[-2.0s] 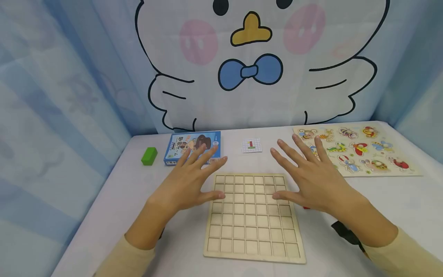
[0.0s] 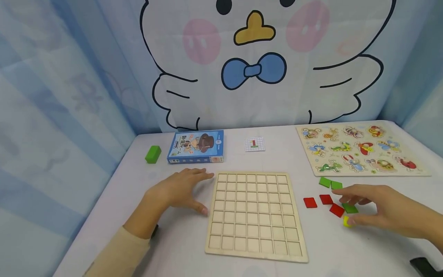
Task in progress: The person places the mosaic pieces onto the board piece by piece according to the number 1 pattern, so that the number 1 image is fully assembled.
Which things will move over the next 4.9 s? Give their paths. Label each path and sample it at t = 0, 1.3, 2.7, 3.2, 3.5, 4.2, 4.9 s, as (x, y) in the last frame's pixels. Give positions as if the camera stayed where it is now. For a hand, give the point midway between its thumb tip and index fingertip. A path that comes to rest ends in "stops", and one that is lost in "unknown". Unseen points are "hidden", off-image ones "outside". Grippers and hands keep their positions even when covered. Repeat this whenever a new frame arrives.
yellow triangular mosaic tile: (347, 222) (346, 220) (339, 210) (320, 188) (308, 179) (289, 167) (269, 169)
right hand: (339, 209) (343, 221) (336, 214) (319, 192) (307, 182) (289, 170) (269, 170)

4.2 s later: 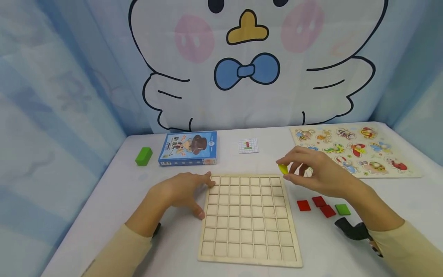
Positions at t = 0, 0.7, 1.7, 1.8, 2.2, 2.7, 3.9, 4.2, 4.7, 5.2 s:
yellow triangular mosaic tile: (283, 169) (263, 172) (247, 179) (245, 182) (239, 185) (236, 189) stops
right hand: (283, 172) (262, 173) (246, 181) (245, 184) (238, 188) (236, 188) (237, 190) (240, 189) (249, 180) (266, 175)

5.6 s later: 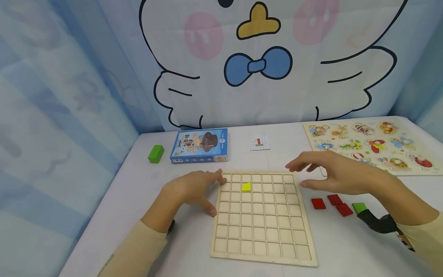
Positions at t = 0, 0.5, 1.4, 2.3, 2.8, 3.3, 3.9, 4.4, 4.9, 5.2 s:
red square mosaic tile: (318, 203) (318, 203) (318, 203) (316, 200) (313, 188) (305, 177) (289, 171) (278, 169) (268, 169) (267, 171)
right hand: (293, 178) (301, 186) (311, 196) (313, 200) (311, 191) (305, 179) (288, 173) (278, 171) (268, 170) (266, 171)

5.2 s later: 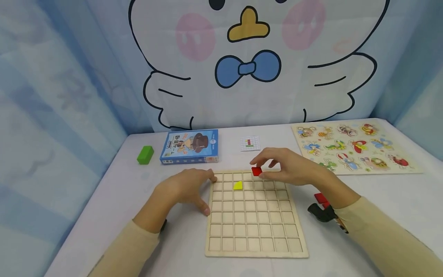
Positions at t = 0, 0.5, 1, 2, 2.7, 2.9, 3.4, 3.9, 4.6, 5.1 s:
red square mosaic tile: (257, 171) (251, 177) (249, 184) stops
right hand: (256, 171) (251, 176) (250, 179) (250, 183) (254, 182) (265, 177) (286, 181) (307, 187) (325, 195) (327, 201)

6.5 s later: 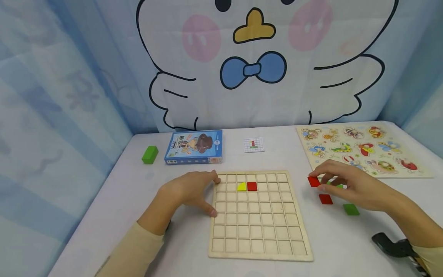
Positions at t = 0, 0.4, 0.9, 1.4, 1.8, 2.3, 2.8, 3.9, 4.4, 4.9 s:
red square mosaic tile: (314, 181) (303, 180) (285, 178) (274, 181) (263, 181) (256, 185) (253, 190) (252, 195) stops
right hand: (315, 183) (303, 181) (287, 180) (275, 182) (263, 180) (256, 186) (255, 190) (254, 193) (259, 190) (270, 179)

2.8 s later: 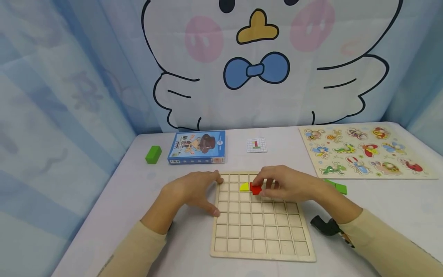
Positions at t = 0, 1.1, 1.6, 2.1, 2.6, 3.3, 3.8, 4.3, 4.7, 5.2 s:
right hand: (258, 190) (256, 193) (261, 191) (273, 179) (285, 176) (304, 181) (315, 185) (328, 189) (328, 194) (325, 198)

